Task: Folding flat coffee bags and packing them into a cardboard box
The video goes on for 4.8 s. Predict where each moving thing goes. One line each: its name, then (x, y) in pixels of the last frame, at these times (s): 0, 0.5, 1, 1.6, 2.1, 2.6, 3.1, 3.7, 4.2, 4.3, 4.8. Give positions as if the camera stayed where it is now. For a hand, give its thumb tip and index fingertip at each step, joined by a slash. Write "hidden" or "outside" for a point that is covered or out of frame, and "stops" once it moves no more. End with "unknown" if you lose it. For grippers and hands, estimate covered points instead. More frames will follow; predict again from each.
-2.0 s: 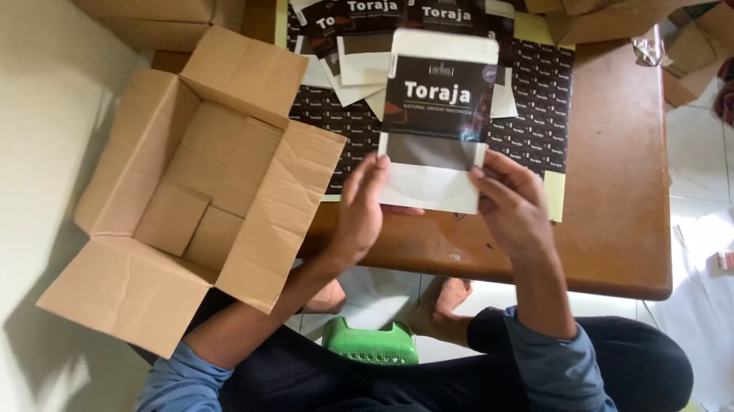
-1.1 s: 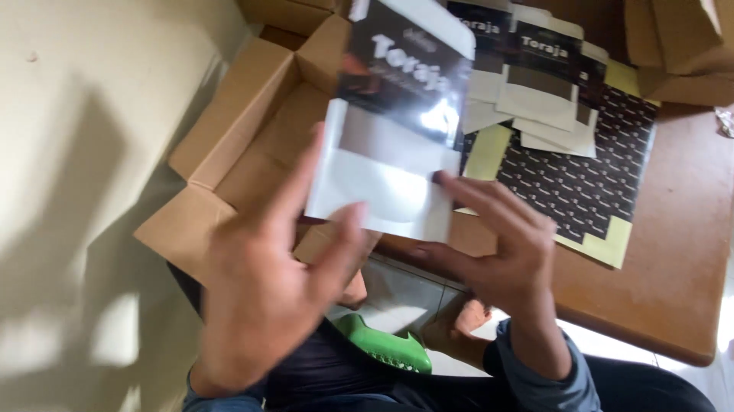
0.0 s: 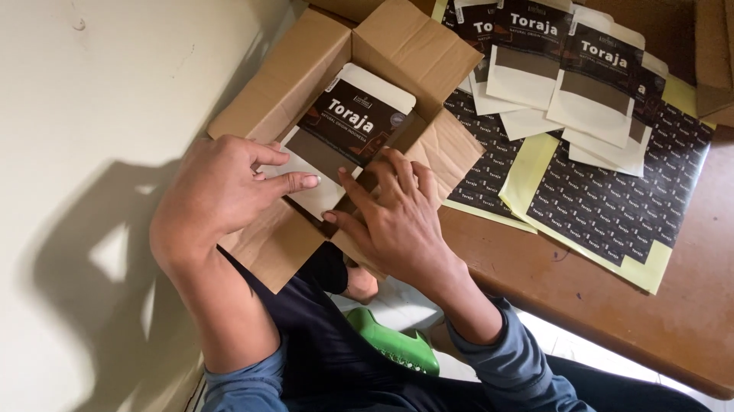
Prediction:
open cardboard box: (342, 140) (342, 140) (342, 156) (311, 148) (274, 120) (269, 112) stops
Toraja coffee pouch: (341, 137) (275, 116) stops
Toraja coffee pouch: (596, 78) (596, 78) (596, 78) (596, 78) (596, 78) (596, 78) (596, 78) (564, 157) (552, 157) (567, 156) (546, 154)
left hand: (320, 185)/(291, 166) (306, 137)/(299, 142) (290, 149)/(231, 90) (265, 165)/(202, 102) (259, 131)/(198, 82) (347, 118)/(331, 88) (498, 180)/(508, 148) (519, 204)/(497, 172) (530, 211)/(516, 169) (533, 210)/(520, 160) (552, 207)/(537, 203)
right hand: (328, 216)/(341, 170) (353, 218)/(384, 208) (351, 237)/(387, 215) (322, 252)/(355, 203) (287, 214)/(303, 155) (392, 166)/(389, 128) (555, 155)/(610, 115) (533, 237)/(539, 210) (581, 212)/(607, 190) (580, 211)/(654, 185) (547, 212)/(562, 204)

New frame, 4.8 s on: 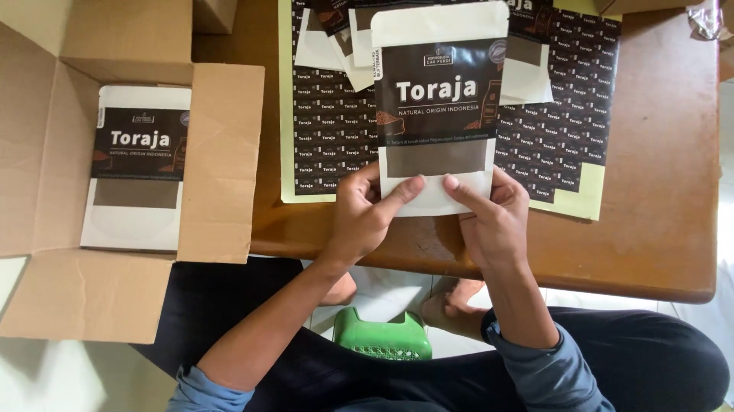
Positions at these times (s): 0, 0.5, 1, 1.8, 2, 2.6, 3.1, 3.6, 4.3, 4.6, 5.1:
Toraja coffee pouch: (438, 112) (434, 131) (443, 142) (431, 145) (427, 140) (430, 126) (447, 107) (446, 96) (442, 118) (446, 138) (446, 153)
left hand: (429, 181)/(417, 179) (435, 184)/(420, 192) (437, 188)/(421, 192) (435, 172)/(406, 201) (403, 163)/(395, 201) (428, 178)/(420, 189) (413, 177)/(407, 207) (401, 168)/(412, 181) (404, 181)/(403, 206) (436, 197)/(424, 199) (443, 203)/(426, 168)
right hand: (442, 181)/(458, 166) (431, 179)/(446, 176) (437, 185)/(448, 184) (433, 193)/(444, 191) (439, 184)/(446, 190) (435, 196)/(445, 184) (429, 198)/(441, 186) (467, 175)/(454, 173) (463, 181)/(459, 181) (436, 193)/(444, 192) (431, 203)/(449, 182)

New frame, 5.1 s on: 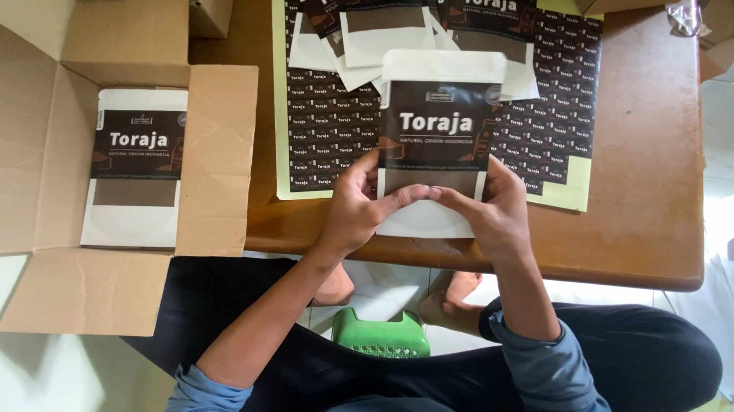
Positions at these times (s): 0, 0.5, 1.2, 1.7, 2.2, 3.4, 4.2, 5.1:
Toraja coffee pouch: (436, 145) (432, 137) (441, 146) (440, 166) (436, 174) (452, 187) (428, 205) (428, 228)
left hand: (433, 191)/(416, 158) (408, 166)/(410, 151) (401, 166)/(407, 147) (420, 182)/(407, 177) (433, 177)/(422, 184) (354, 143)/(368, 169) (391, 167)/(398, 191) (428, 187)/(428, 175)
right hand: (422, 193)/(439, 172) (452, 173)/(457, 148) (475, 172)/(477, 144) (437, 184)/(452, 177) (439, 182)/(449, 180) (497, 151)/(486, 156) (444, 180)/(445, 182) (425, 183)/(434, 185)

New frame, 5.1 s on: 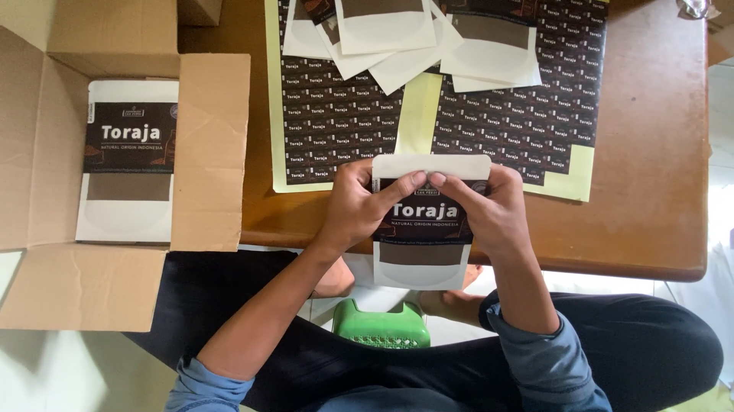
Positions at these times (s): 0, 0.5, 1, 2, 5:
Toraja coffee pouch: (425, 221) (427, 217) (424, 215) (421, 215) (420, 202)
left hand: (425, 179)/(425, 166) (425, 177)/(420, 158) (416, 170)/(413, 155) (419, 175)/(406, 148) unknown
right hand: (423, 174)/(432, 177) (433, 171)/(447, 163) (431, 177)/(445, 157) (430, 176)/(451, 133) (435, 153)/(453, 125)

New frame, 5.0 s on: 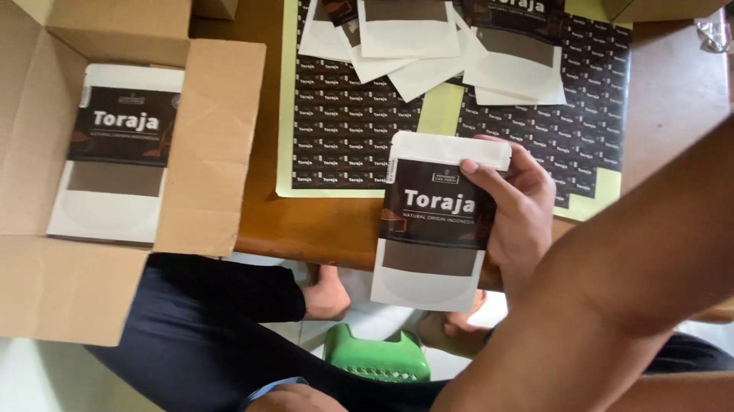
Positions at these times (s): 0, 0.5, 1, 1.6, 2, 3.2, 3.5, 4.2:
right hand: (458, 165)/(477, 138) (458, 162)/(477, 133) (478, 168)/(483, 141) (436, 174)/(456, 139) (441, 171)/(463, 136) (467, 160)/(487, 131) (475, 152)/(478, 146) (490, 153)/(481, 169)

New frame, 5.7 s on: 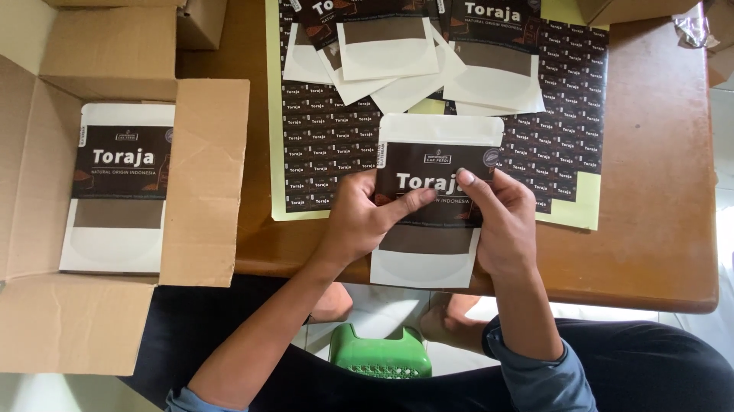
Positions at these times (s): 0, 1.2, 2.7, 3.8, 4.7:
Toraja coffee pouch: (432, 200) (428, 153) (448, 105) (436, 99) (399, 116)
left hand: (442, 191)/(417, 210) (430, 187)/(405, 155) (433, 185)/(417, 172) (387, 163)/(392, 147) (387, 171)/(396, 188)
right hand: (450, 177)/(454, 182) (426, 199)/(450, 159) (441, 188)/(463, 147) (477, 175)/(472, 153) (423, 202)/(448, 171)

